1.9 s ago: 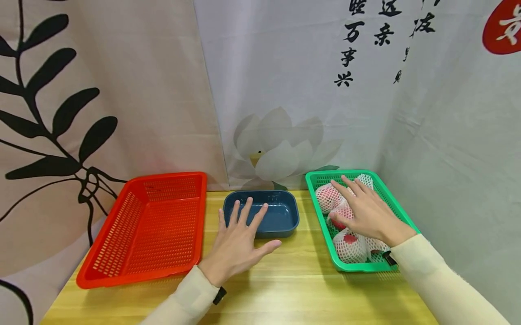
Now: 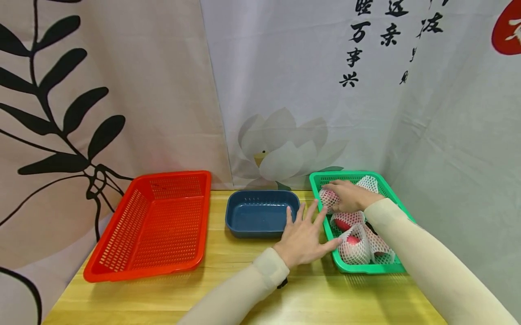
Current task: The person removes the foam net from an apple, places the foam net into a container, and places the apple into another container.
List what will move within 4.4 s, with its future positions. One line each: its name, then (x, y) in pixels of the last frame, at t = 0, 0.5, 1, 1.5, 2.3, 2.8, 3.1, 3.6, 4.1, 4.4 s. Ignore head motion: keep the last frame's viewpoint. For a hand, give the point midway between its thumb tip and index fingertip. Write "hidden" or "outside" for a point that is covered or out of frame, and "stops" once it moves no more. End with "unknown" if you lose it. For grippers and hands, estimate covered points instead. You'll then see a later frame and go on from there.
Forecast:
red apple: (331, 198) (329, 198) (327, 198) (327, 197) (329, 196) (330, 193) (330, 189) (332, 183) (333, 179) (333, 177)
white foam net: (330, 197) (327, 198) (326, 198) (326, 197) (327, 196) (329, 192) (329, 188) (330, 183) (330, 179) (330, 177)
right hand: (321, 199) (317, 198) (316, 196) (318, 197) (321, 196) (320, 193) (321, 188) (323, 183) (325, 179) (326, 177)

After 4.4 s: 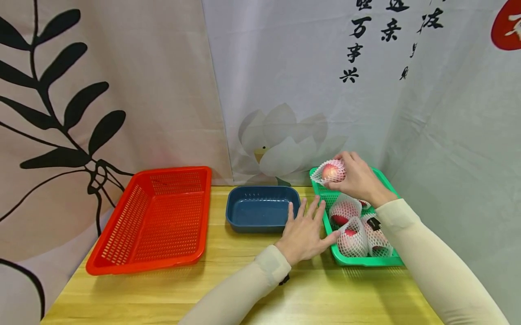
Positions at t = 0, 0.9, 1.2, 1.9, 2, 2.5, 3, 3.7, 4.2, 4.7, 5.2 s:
red apple: (333, 172) (331, 176) (329, 178) (316, 194) (313, 197) (301, 216) (289, 233) (280, 251) (277, 255) (275, 251) (275, 248)
white foam net: (330, 172) (328, 176) (326, 178) (314, 195) (311, 198) (300, 218) (288, 235) (280, 252) (276, 257) (275, 252) (274, 249)
right hand: (326, 173) (322, 176) (320, 178) (307, 195) (305, 198) (293, 213) (280, 230) (272, 247) (266, 250) (269, 240) (270, 242)

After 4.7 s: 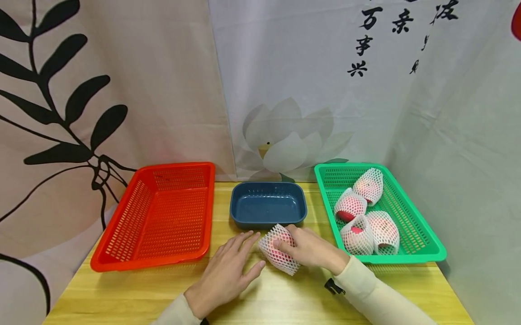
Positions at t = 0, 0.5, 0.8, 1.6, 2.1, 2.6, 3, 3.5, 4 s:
left hand: (257, 247) (259, 239) (261, 236) (259, 232) (259, 232) (264, 238) (273, 241) stops

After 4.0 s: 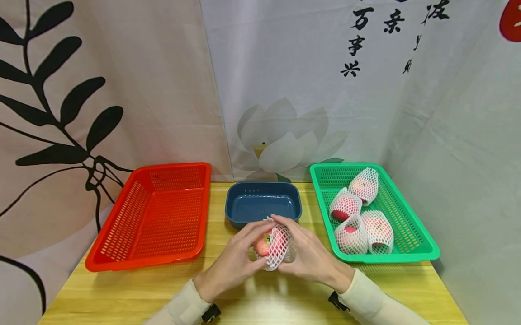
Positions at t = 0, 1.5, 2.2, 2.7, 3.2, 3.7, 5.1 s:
red apple: (269, 244) (257, 240) (252, 240) (253, 242) (256, 244) (258, 246) (261, 249)
white foam net: (278, 246) (273, 236) (281, 219) (277, 203) (273, 195) (266, 192) (267, 207)
left hand: (269, 240) (261, 237) (256, 238) (258, 240) (260, 242) (262, 244) (264, 247)
right hand: (267, 241) (272, 229) (282, 206) (277, 192) (271, 185) (266, 185) (261, 211)

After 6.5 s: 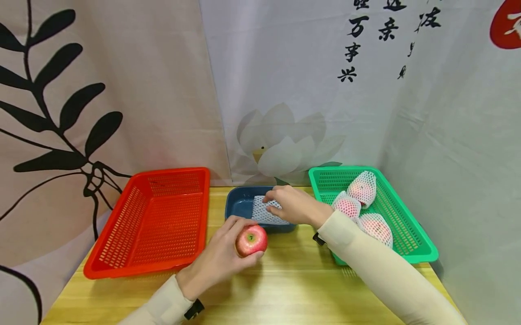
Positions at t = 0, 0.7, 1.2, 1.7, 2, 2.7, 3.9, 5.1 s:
red apple: (252, 240) (235, 220) (219, 209) (204, 197) (193, 191) (175, 183) (164, 190) (159, 199)
left hand: (255, 239) (240, 217) (223, 206) (206, 195) (195, 189) (176, 181) (162, 188) (155, 190)
right hand: (260, 208) (265, 209) (272, 205) (285, 201) (292, 197) (307, 192) (331, 189) (342, 187)

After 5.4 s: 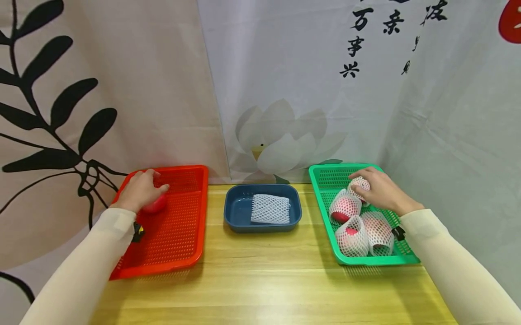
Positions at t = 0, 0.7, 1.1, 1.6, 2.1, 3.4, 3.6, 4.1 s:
left hand: (157, 182) (191, 178) (213, 186) (239, 197) (260, 206) (315, 230) (324, 230) (332, 228)
right hand: (345, 184) (348, 181) (350, 179) (351, 180) (356, 179) (352, 181) (352, 181) (349, 185)

